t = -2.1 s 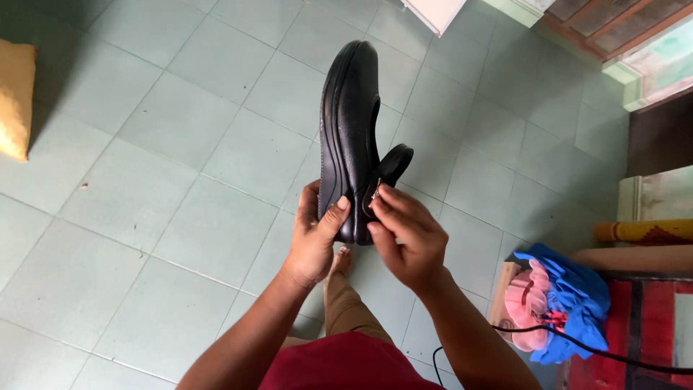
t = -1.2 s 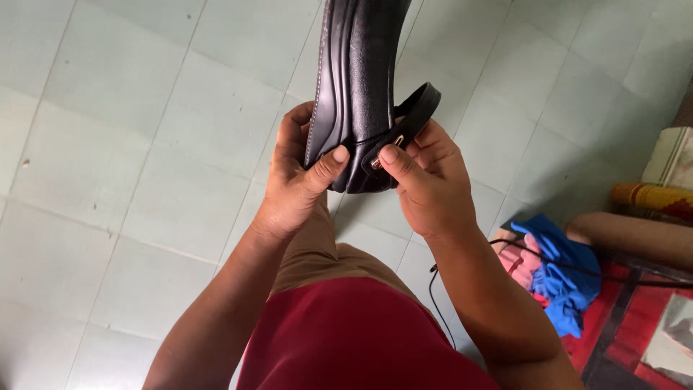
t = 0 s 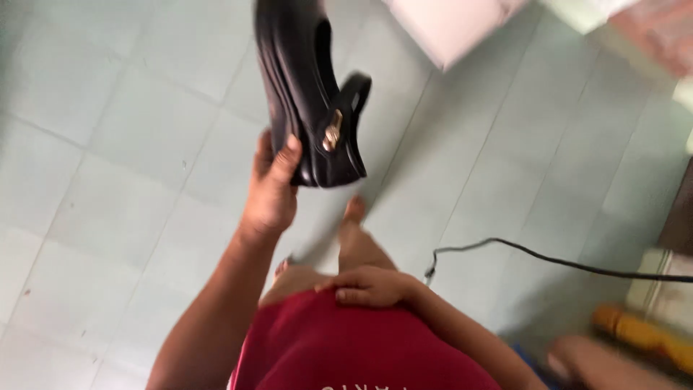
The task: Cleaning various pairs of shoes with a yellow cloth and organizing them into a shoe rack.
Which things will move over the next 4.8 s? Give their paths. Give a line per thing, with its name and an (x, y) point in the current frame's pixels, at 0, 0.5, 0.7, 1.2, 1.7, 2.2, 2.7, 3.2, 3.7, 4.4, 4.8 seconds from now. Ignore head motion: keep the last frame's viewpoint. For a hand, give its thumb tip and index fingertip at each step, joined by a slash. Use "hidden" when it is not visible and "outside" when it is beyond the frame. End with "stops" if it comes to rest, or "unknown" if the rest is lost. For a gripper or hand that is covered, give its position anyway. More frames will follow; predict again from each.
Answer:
black Mary Jane shoe with gold buckle: (306, 95) (328, 27) outside outside outside outside outside outside outside outside outside
left hand: (292, 145)/(294, 125) (296, 65)/(321, 63) (296, 30)/(329, 33) outside outside outside outside outside outside outside outside
right hand: (339, 299)/(322, 286) (395, 67)/(399, 38) outside outside outside outside outside outside outside outside outside

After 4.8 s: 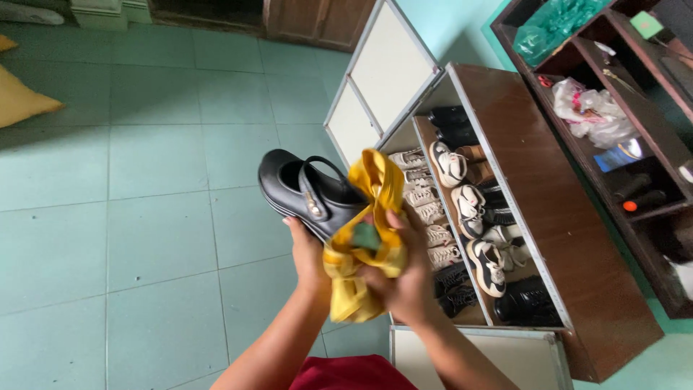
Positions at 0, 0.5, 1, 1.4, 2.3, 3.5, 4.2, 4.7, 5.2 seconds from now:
black Mary Jane shoe with gold buckle: (310, 197) (317, 199) (311, 203) (336, 216) (370, 237) (268, 212) (265, 218) (286, 256) (321, 274)
yellow cloth: (365, 238) (389, 250) (451, 229) (493, 225) (452, 261) (333, 266) (396, 258) (625, 279) (565, 252)
left hand: (291, 219)/(322, 203) (321, 236)/(309, 217) (265, 210)/(329, 193) (286, 213)/(358, 206) (369, 246)/(351, 211) (256, 221)/(276, 209) (205, 225)/(250, 194) (263, 250)/(287, 242) (305, 266)/(320, 262)
right hand: (356, 263)/(384, 217) (378, 262)/(408, 216) (477, 256)/(501, 232) (536, 261)/(568, 243) (457, 274)/(457, 243) (328, 279)/(328, 259) (500, 260)/(503, 247) (647, 274)/(675, 297) (511, 261)/(510, 264)

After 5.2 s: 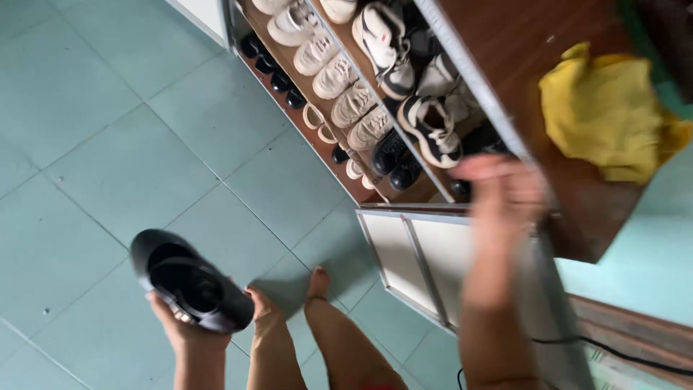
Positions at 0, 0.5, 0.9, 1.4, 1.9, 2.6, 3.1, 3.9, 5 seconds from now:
black Mary Jane shoe with gold buckle: (189, 282) (294, 196) (316, 194) (316, 195) (317, 194) (315, 202) (314, 201) (343, 200) (363, 179)
small white sneaker: (355, 168) (355, 168) (355, 168) (366, 180) (371, 183) (372, 197) stops
small white sneaker: (368, 181) (368, 181) (378, 187) (386, 192) (385, 198) (382, 208) stops
left hand: (145, 295)/(183, 261) (247, 220)/(266, 208) (279, 210)/(294, 202) (284, 197)/(299, 189) (282, 195)/(296, 187) (296, 192)/(296, 192) (306, 197)/(288, 188) (307, 203)/(293, 187) (310, 201)/(300, 188)
right hand: (488, 161)/(488, 167) (334, 210)/(338, 204) (365, 194)/(380, 176) (376, 168)/(391, 161) (372, 179)/(385, 166) (337, 180)/(343, 169) (320, 190)/(321, 182) (344, 201)/(362, 200) (362, 178)/(377, 166)

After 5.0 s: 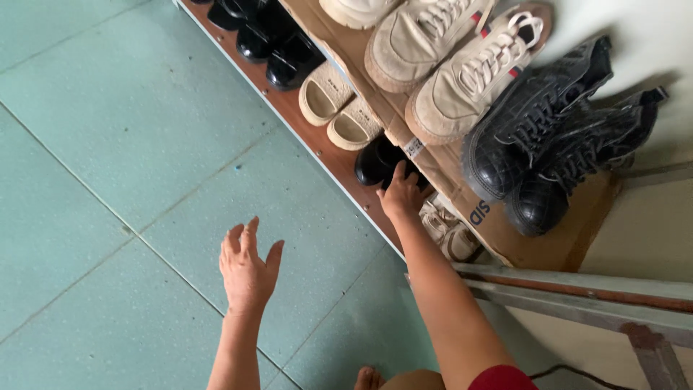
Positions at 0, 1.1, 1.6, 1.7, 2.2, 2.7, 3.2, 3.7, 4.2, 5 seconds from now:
left hand: (281, 244)/(254, 218) (291, 248)/(239, 194) unknown
right hand: (378, 188)/(406, 161) (300, 169)/(311, 146) unknown

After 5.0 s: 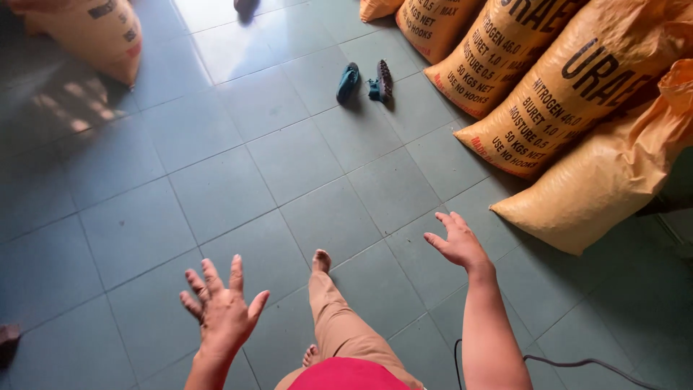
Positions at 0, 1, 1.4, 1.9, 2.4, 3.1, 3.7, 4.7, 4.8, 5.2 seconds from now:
left hand: (263, 292)/(229, 260) (187, 111)/(151, 92) (220, 21)/outside (205, 12)/outside outside outside outside outside outside outside
right hand: (426, 236)/(438, 213) (332, 47)/(340, 34) (333, 17)/(344, 9) outside outside outside outside outside outside outside

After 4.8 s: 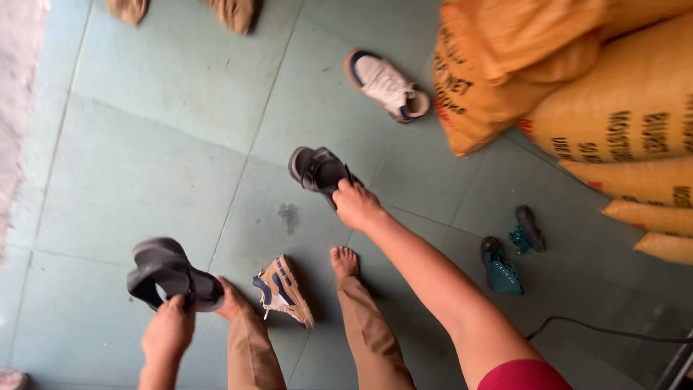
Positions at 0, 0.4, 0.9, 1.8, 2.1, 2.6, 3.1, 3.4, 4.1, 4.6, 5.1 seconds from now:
black strap sandal: (171, 277) (256, 328) (289, 302) outside outside outside outside outside outside outside outside
black strap sandal: (322, 174) (412, 287) outside hidden hidden hidden hidden hidden hidden hidden outside
left hand: (194, 305)/(184, 305) (274, 363)/(252, 330) outside/(306, 388) unknown
right hand: (343, 203)/(343, 202) (410, 269)/(410, 268) outside/(633, 381) unknown

